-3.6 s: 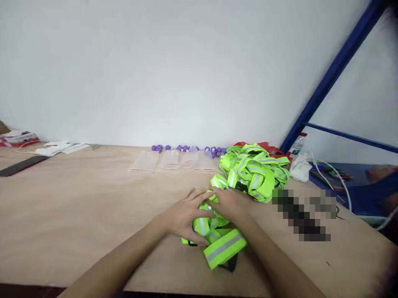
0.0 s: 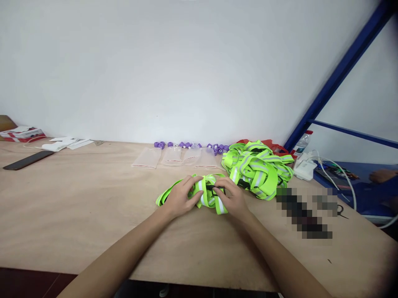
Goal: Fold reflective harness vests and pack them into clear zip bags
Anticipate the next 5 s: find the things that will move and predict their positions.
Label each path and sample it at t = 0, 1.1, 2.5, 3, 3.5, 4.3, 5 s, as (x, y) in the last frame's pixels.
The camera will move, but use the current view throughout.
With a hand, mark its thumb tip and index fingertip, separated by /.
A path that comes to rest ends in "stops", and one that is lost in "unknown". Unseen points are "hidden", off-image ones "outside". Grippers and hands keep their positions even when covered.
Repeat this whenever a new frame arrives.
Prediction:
neon green reflective harness vest: (204, 190) (204, 190) (200, 185) (201, 186) (202, 187) (204, 187) (208, 181)
left hand: (202, 191)/(205, 179) (203, 190)/(201, 183) (199, 187)/(200, 182) (203, 196)/(203, 187) (199, 187)/(199, 181) (202, 193)/(204, 186) (190, 187)/(187, 184)
right hand: (215, 187)/(214, 189) (213, 185)/(214, 185) (203, 196)/(206, 174) (222, 181)/(217, 178) (215, 184)/(217, 171) (212, 188)/(210, 191) (284, 151)/(288, 155)

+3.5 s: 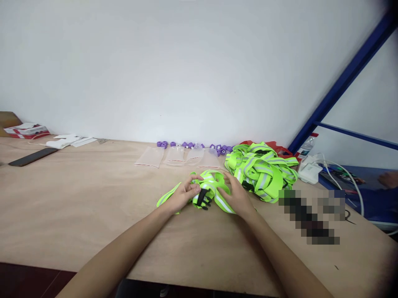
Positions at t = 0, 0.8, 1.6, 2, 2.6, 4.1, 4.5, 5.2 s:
neon green reflective harness vest: (205, 188) (208, 188) (211, 182) (215, 177) (207, 191) (198, 193) (195, 192) (201, 189)
left hand: (203, 188)/(203, 182) (206, 194)/(207, 187) (193, 188)/(190, 185) (190, 185)/(185, 185) (200, 193)/(204, 190) (193, 191)/(195, 185) (189, 182)/(192, 183) (192, 183)/(199, 178)
right hand: (219, 186)/(221, 173) (216, 189)/(214, 192) (291, 153)/(295, 157) unknown

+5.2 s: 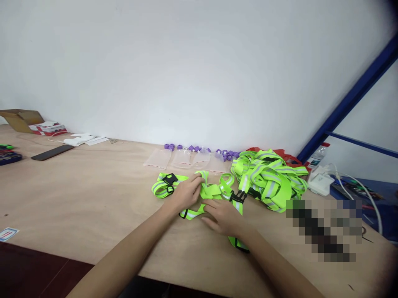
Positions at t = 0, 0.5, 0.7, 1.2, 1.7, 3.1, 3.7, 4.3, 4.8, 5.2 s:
neon green reflective harness vest: (207, 193) (209, 196) (210, 195) (207, 191) (202, 191) (203, 189) (197, 191) (197, 188) (198, 187) (195, 188)
left hand: (199, 186)/(206, 182) (203, 191)/(209, 177) (200, 189)/(205, 176) (193, 180)/(200, 166) (174, 181)/(170, 178) (174, 162)/(175, 167) (153, 171)/(151, 171) (211, 222)/(207, 213) (191, 171)/(190, 175) (175, 159)/(172, 161)
right hand: (204, 219)/(205, 216) (201, 221)/(193, 219) (210, 215)/(203, 223) (217, 211)/(215, 218) (218, 209)/(216, 216) (223, 189)/(221, 187) (219, 194)/(217, 195) (216, 204)/(213, 195) (222, 198)/(217, 193) (222, 201)/(216, 194)

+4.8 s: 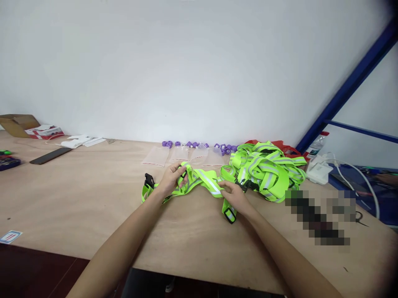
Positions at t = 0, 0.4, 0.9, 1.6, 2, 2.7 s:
neon green reflective harness vest: (196, 182) (193, 183) (193, 185) (198, 192) (197, 191) (200, 196)
left hand: (187, 167)/(187, 171) (171, 156)/(169, 158) (171, 157)/(168, 157) (195, 190)/(191, 186) (192, 176)/(186, 174) (202, 179)/(206, 187)
right hand: (220, 192)/(215, 187) (221, 194)/(215, 188) (229, 193)/(228, 191) (227, 192)/(224, 194) (222, 190)/(220, 193) (211, 192)/(210, 189)

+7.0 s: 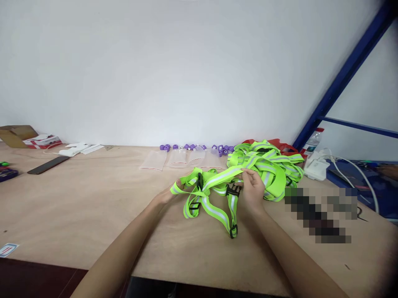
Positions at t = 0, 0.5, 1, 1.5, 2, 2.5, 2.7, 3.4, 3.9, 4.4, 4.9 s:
neon green reflective harness vest: (205, 190) (204, 196) (203, 203) (199, 181) (173, 175) (202, 195) (210, 205) (211, 205) (208, 207) (208, 207) (195, 195)
left hand: (183, 180)/(201, 176) (173, 170)/(198, 182) unknown
right hand: (242, 172)/(240, 171) (223, 182)/(221, 177) (207, 203)/(206, 192) (239, 173)/(244, 177) (235, 179)/(242, 184) (224, 183)/(223, 176) (225, 183)/(220, 176) (222, 187)/(216, 168) (220, 189)/(211, 178) (216, 190)/(209, 187) (229, 179)/(224, 181)

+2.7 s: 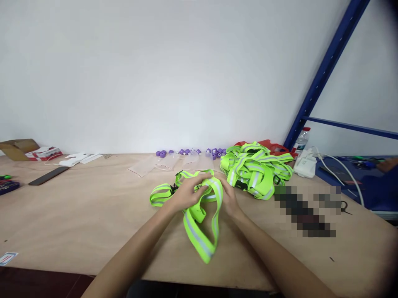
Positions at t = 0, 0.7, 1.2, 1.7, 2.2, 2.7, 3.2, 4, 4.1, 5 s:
neon green reflective harness vest: (199, 205) (201, 205) (199, 208) (199, 207) (185, 196) (180, 258) (186, 234) (190, 217) (190, 221) (187, 220)
left hand: (208, 187)/(214, 175) (200, 186)/(198, 179) (199, 187)/(195, 186) (196, 178)/(193, 179) (178, 160)/(177, 159) (176, 235)/(158, 245) unknown
right hand: (213, 184)/(210, 177) (211, 188)/(207, 170) (209, 189)/(202, 179) (205, 190)/(200, 189) (218, 180)/(214, 182) (218, 180)/(214, 182) (217, 180)/(214, 184) (214, 183)/(210, 176) (219, 180)/(216, 171) (205, 192)/(210, 196)

